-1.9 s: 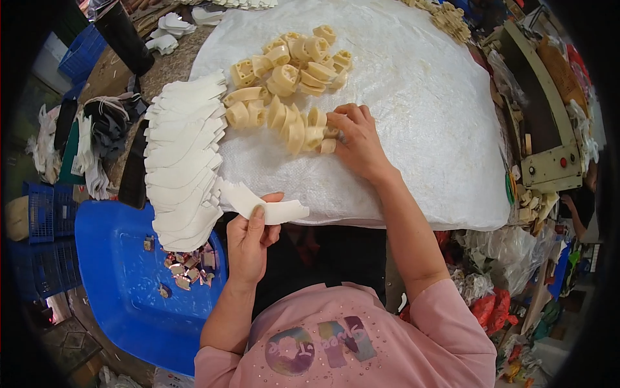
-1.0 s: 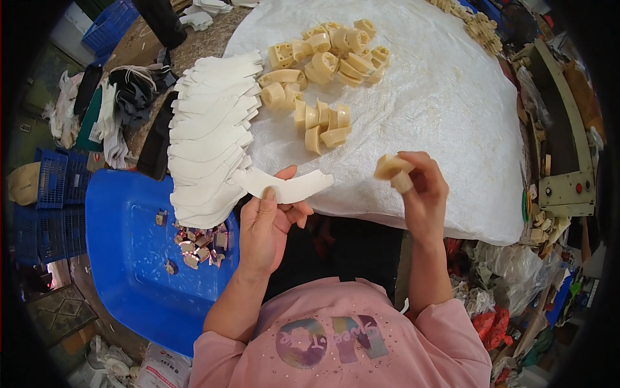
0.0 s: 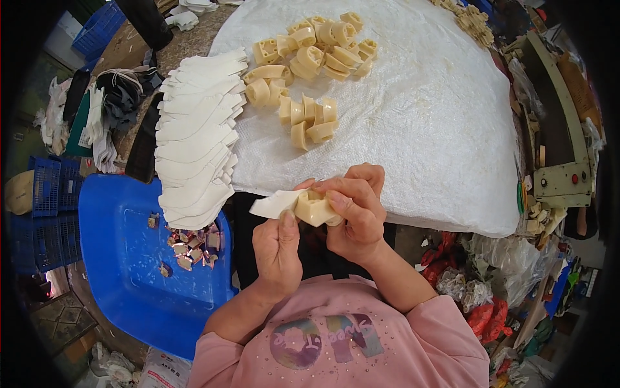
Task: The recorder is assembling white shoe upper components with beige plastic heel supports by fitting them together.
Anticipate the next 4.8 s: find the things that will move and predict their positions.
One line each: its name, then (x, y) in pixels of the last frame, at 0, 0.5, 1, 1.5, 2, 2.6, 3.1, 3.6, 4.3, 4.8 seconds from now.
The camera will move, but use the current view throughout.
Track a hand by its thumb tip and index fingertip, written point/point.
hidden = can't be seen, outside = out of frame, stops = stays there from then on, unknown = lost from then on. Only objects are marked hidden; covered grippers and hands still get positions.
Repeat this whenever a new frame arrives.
white strip with metallic pink face: (276, 204) (291, 206) (301, 211) (307, 221) (308, 185) (331, 214) (332, 229) (306, 210) (313, 220) (315, 216)
beige plastic heel: (314, 209) (308, 204) (312, 215) (321, 236) (289, 210) (324, 221) (325, 240) (316, 217) (326, 228) (332, 209)
left hand: (289, 214)/(303, 188) (286, 211)/(289, 198) (292, 216)/(294, 201) (313, 221)/(303, 225) (283, 220)/(281, 222) (314, 234)/(314, 235) (312, 239)/(307, 245) (316, 221)/(309, 207) (322, 221)/(312, 213) (314, 234)/(318, 195)
right hand: (321, 200)/(327, 195) (327, 219)/(321, 212) (318, 219)/(313, 212) (316, 235)/(310, 226) (327, 222)/(327, 207) (345, 221)/(327, 208) (331, 233)/(318, 207) (330, 200)/(321, 178) (326, 222)/(334, 213) (330, 232)/(329, 194)

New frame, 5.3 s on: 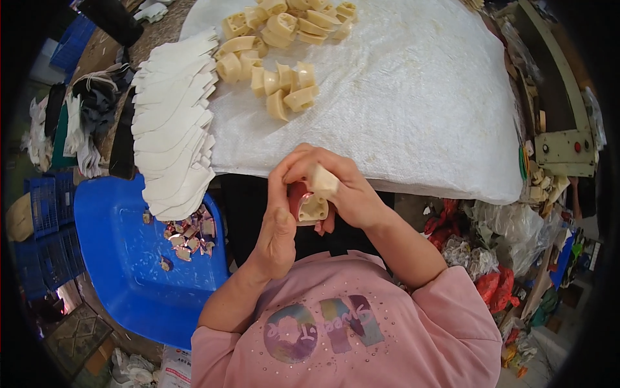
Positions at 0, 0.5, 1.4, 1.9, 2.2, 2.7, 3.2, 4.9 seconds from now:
white strip with metallic pink face: (296, 196) (280, 183) (291, 189) (276, 179) (295, 184) (289, 186) (297, 181) hidden
beige plastic heel: (312, 207) (294, 197) (298, 197) (292, 188) (295, 190) (295, 199) (301, 198) hidden
left hand: (278, 204)/(300, 154) (272, 188)/(273, 155) (297, 204)/(280, 150) (278, 203)/(267, 138) (317, 218)/(282, 157) (303, 207)/(297, 174) (322, 197)/(295, 182) (173, 207)/(145, 196)
right hand: (303, 187)/(292, 176) (293, 200)/(274, 178) (305, 189)/(280, 174) (316, 178)/(300, 156) (294, 197)/(298, 181) (306, 187)/(305, 182) (312, 178)/(295, 175) (224, 156)/(199, 147)

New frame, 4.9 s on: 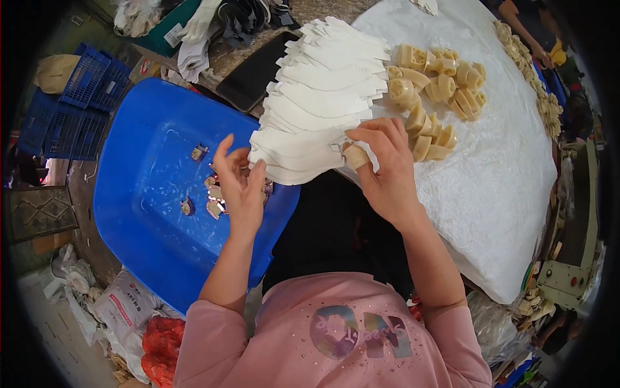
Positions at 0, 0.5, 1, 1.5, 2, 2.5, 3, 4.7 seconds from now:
white strip with metallic pink face: hidden hidden hidden (350, 93) (450, 70) (379, 142) (469, 160) (392, 164)
left hand: (266, 165)/(236, 137) (316, 136)/(321, 113) (324, 136)/(325, 110) (323, 137)/(331, 111) (325, 138)/(330, 110) (344, 156)/(342, 151) (341, 143)/(357, 134) (385, 165)/(396, 150)
right hand: (358, 155)/(351, 135) (355, 85)/(338, 65) (343, 86)/(329, 76) (387, 91)/(382, 73) (469, 62)/(471, 52) (396, 139)/(396, 122) (509, 161)/(494, 158) (434, 203)/(436, 177)

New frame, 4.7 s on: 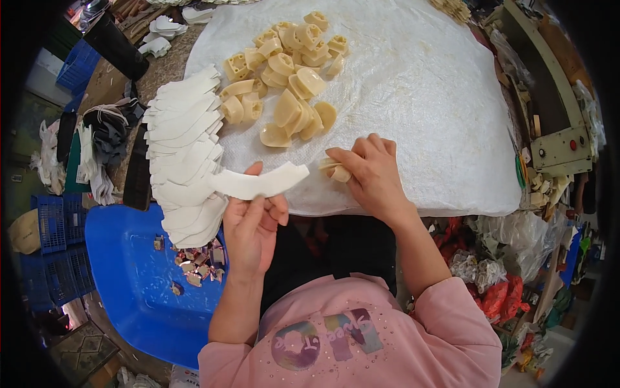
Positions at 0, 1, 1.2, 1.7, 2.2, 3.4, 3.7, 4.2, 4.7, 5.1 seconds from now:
white strip with metallic pink face: (260, 182) (256, 207) (260, 209) (268, 204) (282, 210) (287, 215) (294, 191) (318, 210) (309, 211) (302, 238)
beige plastic heel: (330, 164) (300, 222) (302, 219) (297, 208) (291, 207) (301, 219) (278, 216) (311, 221) (308, 224) (311, 228)
left hand: (248, 191)/(260, 166) (262, 213)/(288, 190) (271, 216)/(294, 194) (262, 216)/(268, 187) (278, 219)/(277, 204) (293, 223)/(289, 222) (274, 225)/(271, 225) (303, 231)/(301, 232) (301, 233)/(296, 235) (305, 233)/(297, 238)
right hand: (349, 178)/(331, 155) (306, 214)/(305, 211) (309, 210)/(307, 206) (310, 208)/(309, 201) (317, 218)/(305, 215) (310, 228)/(303, 217) (312, 225)/(310, 208) (338, 214)/(317, 207) (323, 212)/(313, 203) (308, 227)/(296, 199)

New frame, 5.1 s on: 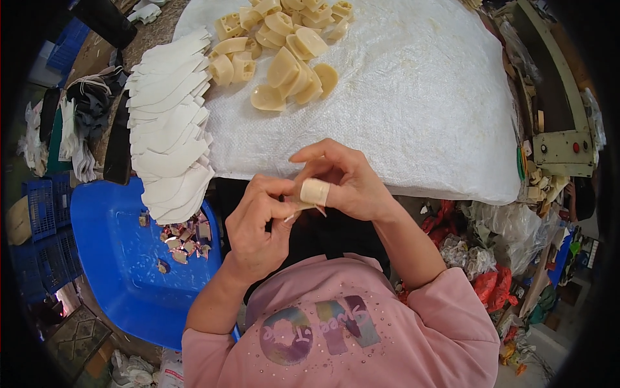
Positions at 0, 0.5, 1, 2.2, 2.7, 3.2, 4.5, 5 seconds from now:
white strip with metallic pink face: (294, 213) (284, 181) (299, 192) (285, 204) (281, 187) (281, 190) (284, 178) (286, 181)
beige plastic heel: (304, 203) (300, 195) (312, 204) (306, 222) (292, 202) (294, 202) (295, 193) (296, 197)
left hand: (297, 208)/(288, 214) (290, 187)/(282, 180) (301, 197)/(291, 192) (283, 219)/(283, 158) (273, 189)/(271, 159) (300, 212)/(276, 151) (289, 204)/(282, 169) (304, 207)/(278, 181)
right hand: (301, 201)/(288, 170) (304, 183)/(301, 170) (305, 199)/(313, 191) (288, 201)/(282, 204) (296, 202)/(273, 180) (294, 174)/(274, 175) (306, 160)/(300, 171) (311, 172)/(298, 176)

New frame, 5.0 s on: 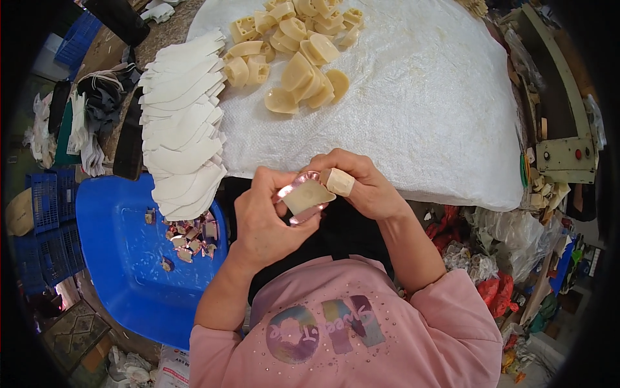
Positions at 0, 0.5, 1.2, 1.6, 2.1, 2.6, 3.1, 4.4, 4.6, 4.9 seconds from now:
white strip with metallic pink face: (298, 181) (305, 168) (301, 173) (289, 186) (265, 187) (210, 239) hidden hidden hidden hidden
beige plastic heel: (307, 197) (307, 188) (290, 180) (288, 189) (266, 193) (210, 241) hidden hidden hidden hidden
white strip with metallic pink face: hidden hidden hidden hidden hidden hidden (193, 135) (270, 166) (273, 166) (276, 168)
beige plastic heel: hidden hidden hidden hidden hidden hidden hidden (354, 112) (366, 116) (341, 170)
left hand: (315, 208)/(290, 182) (325, 189)/(292, 177) (314, 189)/(288, 173) (288, 199)/(280, 177) (260, 203)/(266, 186) (210, 250)/(202, 238) (218, 225)/(219, 205) (248, 163)/(276, 147) (252, 167)/(275, 148) (257, 172)/(278, 152)
right hand: (323, 173)/(310, 177) (335, 166)/(311, 163) (314, 179)/(300, 156) (295, 203)/(298, 181) (311, 302)/(281, 297) (214, 220)/(181, 214) (237, 148)/(218, 138) (367, 119)/(355, 92) (381, 129)/(374, 102) (340, 178)/(349, 150)

